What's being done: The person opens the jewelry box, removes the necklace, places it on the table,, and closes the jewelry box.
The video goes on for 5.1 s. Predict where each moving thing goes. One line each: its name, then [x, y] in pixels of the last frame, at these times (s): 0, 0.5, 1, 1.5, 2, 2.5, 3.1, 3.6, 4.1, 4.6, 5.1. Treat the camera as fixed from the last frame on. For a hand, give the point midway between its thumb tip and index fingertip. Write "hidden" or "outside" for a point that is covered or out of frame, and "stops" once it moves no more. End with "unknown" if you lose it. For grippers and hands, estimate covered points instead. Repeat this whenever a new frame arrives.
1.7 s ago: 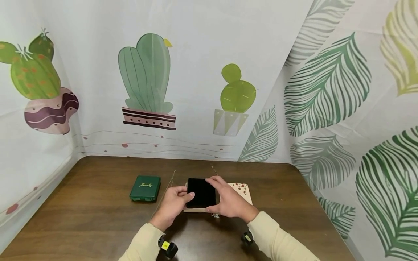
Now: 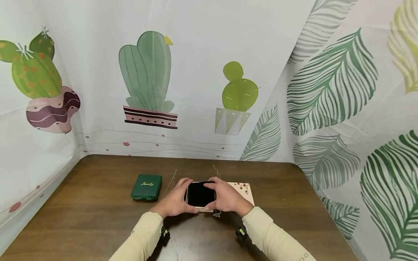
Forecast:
right hand: [206, 197] [204, 199] [203, 196] [205, 195] [206, 197] [206, 197] [207, 195] [222, 191] [243, 196] stops

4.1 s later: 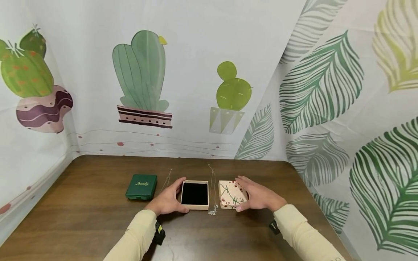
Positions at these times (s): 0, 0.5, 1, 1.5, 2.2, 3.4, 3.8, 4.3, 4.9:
cream floral box lid: [233, 194] [236, 194] [235, 194] [232, 191] [220, 190] [201, 194] [195, 193] [192, 193] [191, 194]
right hand: [238, 194] [240, 196] [241, 195] [237, 193] [226, 192] [209, 193] [204, 193] [202, 193] [200, 194]

